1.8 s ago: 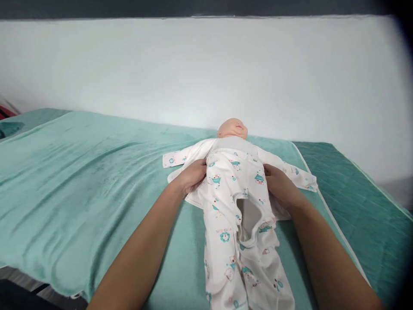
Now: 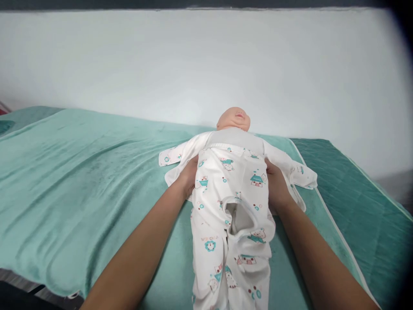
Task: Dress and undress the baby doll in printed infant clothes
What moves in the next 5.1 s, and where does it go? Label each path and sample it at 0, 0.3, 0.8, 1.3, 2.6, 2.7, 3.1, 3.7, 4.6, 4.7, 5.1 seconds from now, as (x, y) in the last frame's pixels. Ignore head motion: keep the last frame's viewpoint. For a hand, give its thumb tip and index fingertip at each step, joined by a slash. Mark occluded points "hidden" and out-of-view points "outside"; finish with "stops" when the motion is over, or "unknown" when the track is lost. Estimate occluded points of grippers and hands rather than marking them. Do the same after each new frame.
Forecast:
white printed baby pants: (232, 224) (233, 222) (232, 222) (228, 223) (225, 224) (226, 224) (226, 224) (226, 223) (227, 205) stops
left hand: (213, 156)/(217, 157) (211, 158)/(215, 157) (212, 163)/(216, 153) (202, 155)/(206, 158) (219, 160)/(217, 155) (219, 161)/(218, 155) (219, 161)/(218, 160) (218, 159)/(218, 161) (219, 138)/(217, 139) (219, 138)/(218, 140) (213, 138)/(212, 143)
right hand: (250, 167)/(245, 163) (253, 170)/(248, 165) (255, 166)/(251, 162) (259, 160)/(257, 160) (248, 167)/(247, 162) (248, 167)/(245, 160) (247, 167)/(242, 159) (247, 169)/(245, 164) (240, 143)/(241, 147) (239, 144)/(241, 149) (241, 145)/(244, 150)

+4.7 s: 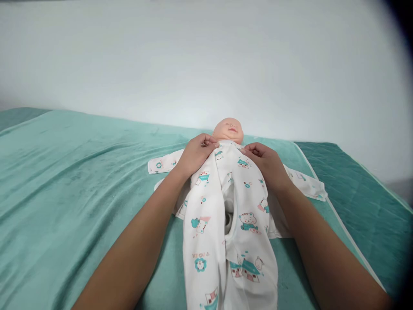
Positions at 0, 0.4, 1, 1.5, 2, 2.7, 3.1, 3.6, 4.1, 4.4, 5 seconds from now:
white printed baby pants: (228, 224) (229, 224) (230, 221) (229, 229) (225, 241) (225, 242) (228, 238) (229, 241) (230, 256) (231, 240) (235, 272)
left hand: (218, 144)/(217, 145) (212, 144)/(210, 149) (211, 143)/(209, 145) (203, 152)/(213, 149) (186, 195)/(192, 187) (177, 200)/(185, 194) (180, 193)/(184, 191) (180, 192)/(184, 191) (181, 188)/(184, 188) stops
right hand: (242, 150)/(244, 156) (244, 151)/(247, 157) (243, 147)/(245, 151) (252, 159)/(243, 151) (237, 202)/(219, 187) (240, 199)/(230, 192) (226, 182)/(216, 182) (235, 191)/(222, 194) outside/(259, 303) outside outside

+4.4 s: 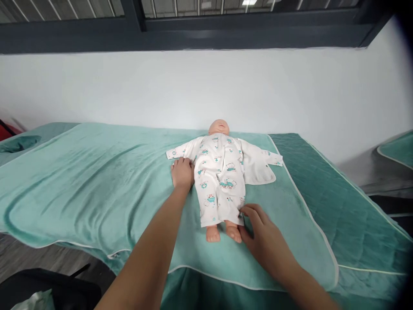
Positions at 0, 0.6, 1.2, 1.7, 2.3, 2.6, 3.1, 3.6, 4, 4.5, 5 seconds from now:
right hand: (243, 225)/(237, 213) (255, 234)/(250, 228) (250, 241)/(241, 232) (227, 232)/(218, 221) (215, 226)/(210, 228) (216, 232)/(208, 232) (221, 233)/(213, 220) (220, 234)/(213, 225) (218, 232)/(211, 230) (225, 236)/(219, 232) (218, 233)/(215, 233)

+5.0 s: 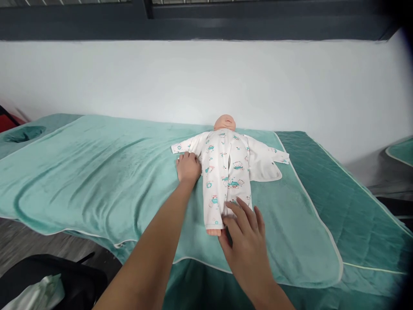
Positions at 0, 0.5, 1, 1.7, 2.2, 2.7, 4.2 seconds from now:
white printed baby pants: (226, 177) (226, 177) (226, 177) (228, 175) (230, 173) (228, 177) (223, 192)
left hand: (195, 159)/(196, 160) (195, 159)/(196, 160) (195, 159)/(196, 159) (221, 183)/(221, 168) (217, 177)/(218, 170) (202, 178)/(203, 180) (190, 146)/(190, 157)
right hand: (225, 226)/(222, 226) (244, 217)/(240, 211) (246, 182)/(240, 174) (233, 179)/(231, 171) (231, 179)/(231, 176) (239, 178)/(237, 180) (242, 154)/(241, 163)

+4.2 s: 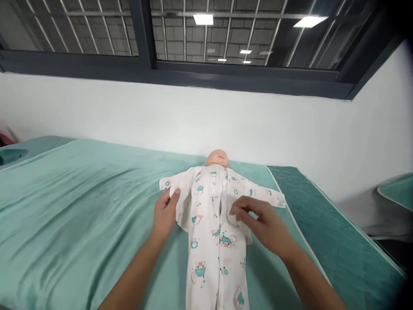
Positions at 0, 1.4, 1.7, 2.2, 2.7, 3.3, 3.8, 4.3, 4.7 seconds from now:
left hand: (179, 190)/(179, 202) (216, 163)/(219, 168) (214, 160)/(215, 163) (214, 163)/(216, 165) (215, 163)/(219, 164) (213, 173)/(219, 170) (217, 180)/(217, 182) stops
right hand: (235, 207)/(235, 217) (220, 162)/(220, 168) (219, 159)/(218, 164) (219, 163)/(217, 165) (219, 166)/(219, 164) (224, 177)/(218, 170) (223, 182)/(225, 185) (225, 177)/(224, 178) (221, 179)/(222, 179)

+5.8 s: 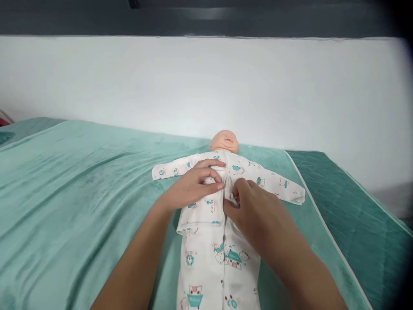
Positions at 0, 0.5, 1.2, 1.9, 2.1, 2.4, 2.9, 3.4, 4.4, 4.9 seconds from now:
left hand: (223, 185)/(223, 190) (226, 189)/(225, 192) (229, 186)/(228, 191) (230, 187)/(227, 194) (230, 186)/(227, 197) (228, 190)/(226, 197) (224, 192)/(229, 199) (220, 189)/(227, 195) (228, 193)/(222, 195) (209, 165)/(213, 166)
right hand: (231, 200)/(239, 203) (235, 192)/(241, 202) (232, 184)/(239, 196) (234, 177)/(234, 190) (235, 177)/(234, 189) (234, 179)/(233, 189) (231, 178)/(229, 188) (230, 180)/(229, 190) (228, 189)/(225, 186) (234, 175)/(232, 166)

